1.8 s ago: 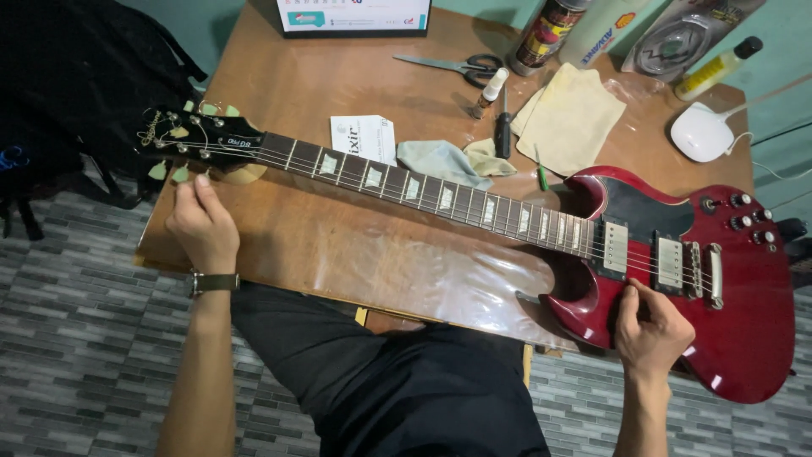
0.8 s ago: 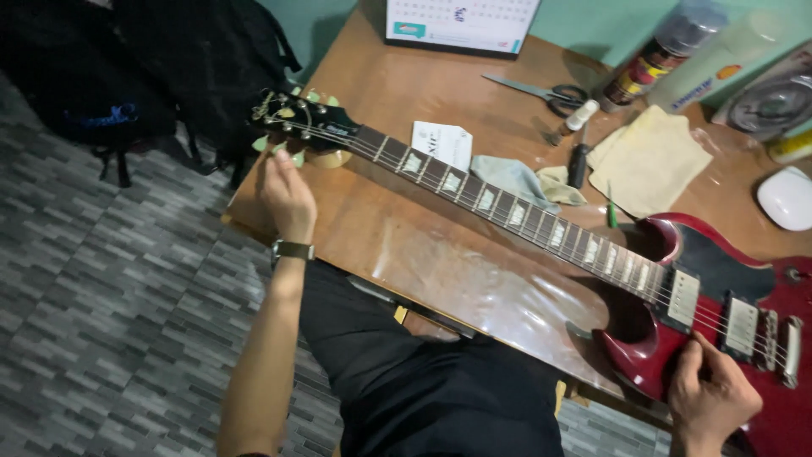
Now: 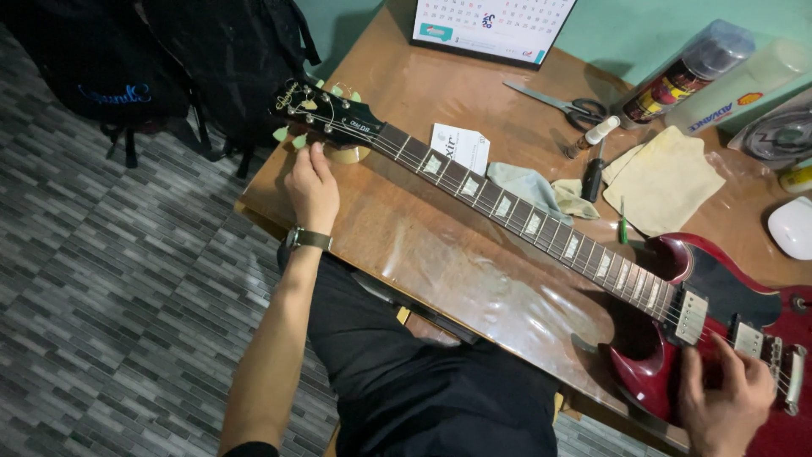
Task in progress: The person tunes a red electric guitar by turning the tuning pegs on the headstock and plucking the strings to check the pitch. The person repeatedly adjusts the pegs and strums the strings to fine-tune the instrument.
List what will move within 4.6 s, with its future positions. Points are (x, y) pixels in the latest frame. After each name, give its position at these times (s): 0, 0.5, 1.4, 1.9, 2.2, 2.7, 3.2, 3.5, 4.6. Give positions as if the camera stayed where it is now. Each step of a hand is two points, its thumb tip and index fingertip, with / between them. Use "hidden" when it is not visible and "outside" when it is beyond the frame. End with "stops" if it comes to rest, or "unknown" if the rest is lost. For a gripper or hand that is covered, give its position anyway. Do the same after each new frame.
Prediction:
left hand: (316, 147)/(325, 159) (418, 182)/(408, 174) (703, 388)/(726, 355) (706, 396)/(722, 354) (711, 403)/(730, 350) (737, 419)/(762, 365) (732, 422)/(754, 368) (729, 419)/(750, 365) (730, 416)/(749, 363)
right hand: (689, 351)/(718, 339) (701, 340)/(708, 341) (711, 369)/(729, 364) (778, 410)/(811, 403) (783, 411)/(801, 402) (774, 401)/(806, 399) (807, 310)/outside (811, 294)/(811, 283) outside

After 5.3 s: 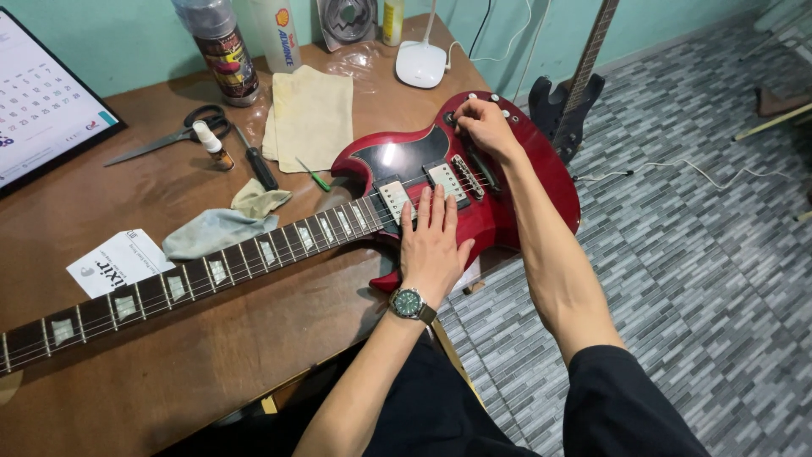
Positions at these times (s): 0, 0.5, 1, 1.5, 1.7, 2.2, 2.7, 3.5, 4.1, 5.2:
right hand: (461, 122)/(453, 115) (468, 117)/(459, 102) (458, 119)/(467, 121) (464, 114)/(475, 119) (471, 114)/(488, 114) (473, 109)/(477, 103) (466, 96)/(472, 95) (488, 98)/(491, 94) (498, 117)/(497, 111) (491, 168)/(491, 153)

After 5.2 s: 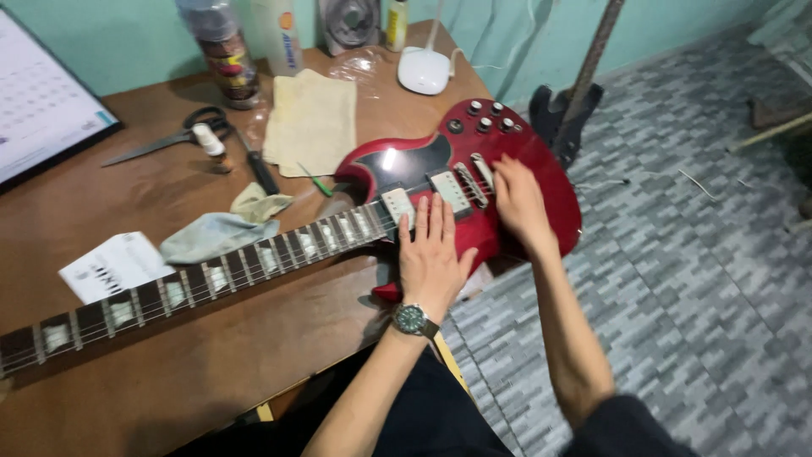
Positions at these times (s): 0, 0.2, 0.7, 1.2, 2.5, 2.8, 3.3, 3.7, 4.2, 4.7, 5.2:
red electric guitar: (398, 209) (398, 209) (398, 209) (398, 209) (394, 217) (400, 216) (403, 213) (399, 216) (389, 224) (387, 227) (387, 231)
left hand: (477, 251)/(449, 206) (464, 249)/(434, 209) (356, 280)/(322, 245) (238, 314)/(188, 289) outside outside outside outside outside outside outside
right hand: (494, 176)/(494, 161) (463, 215)/(472, 185) (371, 265)/(394, 218) (267, 317)/(281, 258) (240, 311)/(198, 294) (283, 299)/(245, 279) (344, 283)/(319, 255) (300, 304)/(282, 267) (197, 333)/(169, 306) (169, 310)/(122, 321) (155, 308)/(116, 295)

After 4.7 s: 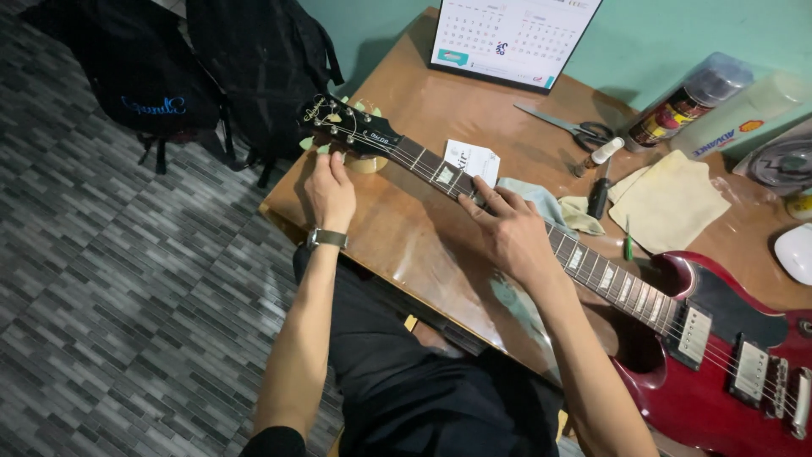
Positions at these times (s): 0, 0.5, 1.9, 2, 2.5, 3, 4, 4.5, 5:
left hand: (335, 153)/(336, 163) (343, 165)/(332, 159) (319, 157)/(320, 172) (318, 156)/(318, 170) (323, 155)/(328, 171) (326, 155)/(334, 175) stops
right hand: (485, 220)/(462, 200) (493, 214)/(486, 187) (752, 412)/(765, 404) (753, 410)/(766, 402) (723, 388)/(729, 385) (713, 388)/(752, 380) (714, 386)/(755, 373) (714, 381)/(738, 367) (715, 375)/(744, 363)

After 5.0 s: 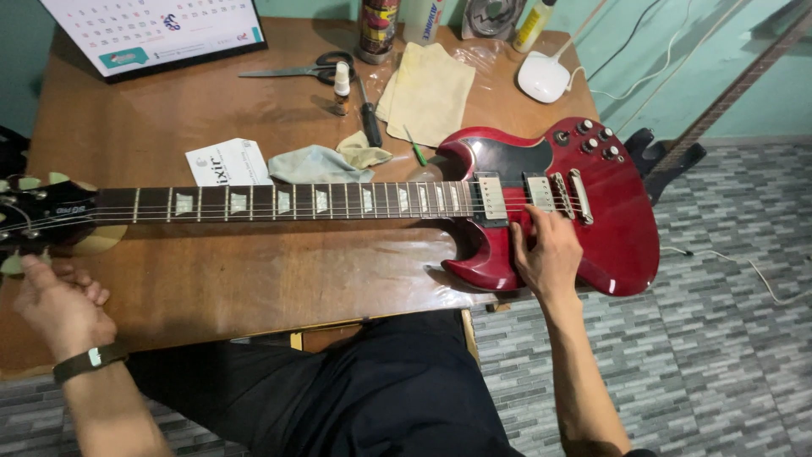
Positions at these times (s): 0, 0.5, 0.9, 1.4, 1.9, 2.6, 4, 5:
left hand: (27, 258)/(66, 271) (156, 243)/(155, 241) (262, 218)/(212, 186) (157, 241)/(137, 226) (121, 251)/(110, 237) (52, 157)/(57, 158) (63, 151)/(59, 162) (82, 157)/(64, 156)
right hand: (516, 223)/(528, 201) (357, 225)/(360, 179) (293, 230)/(294, 189) (312, 202)/(306, 184) (310, 179)/(304, 174) (323, 195)/(319, 195) (308, 215)/(308, 171) (320, 177)/(310, 171)

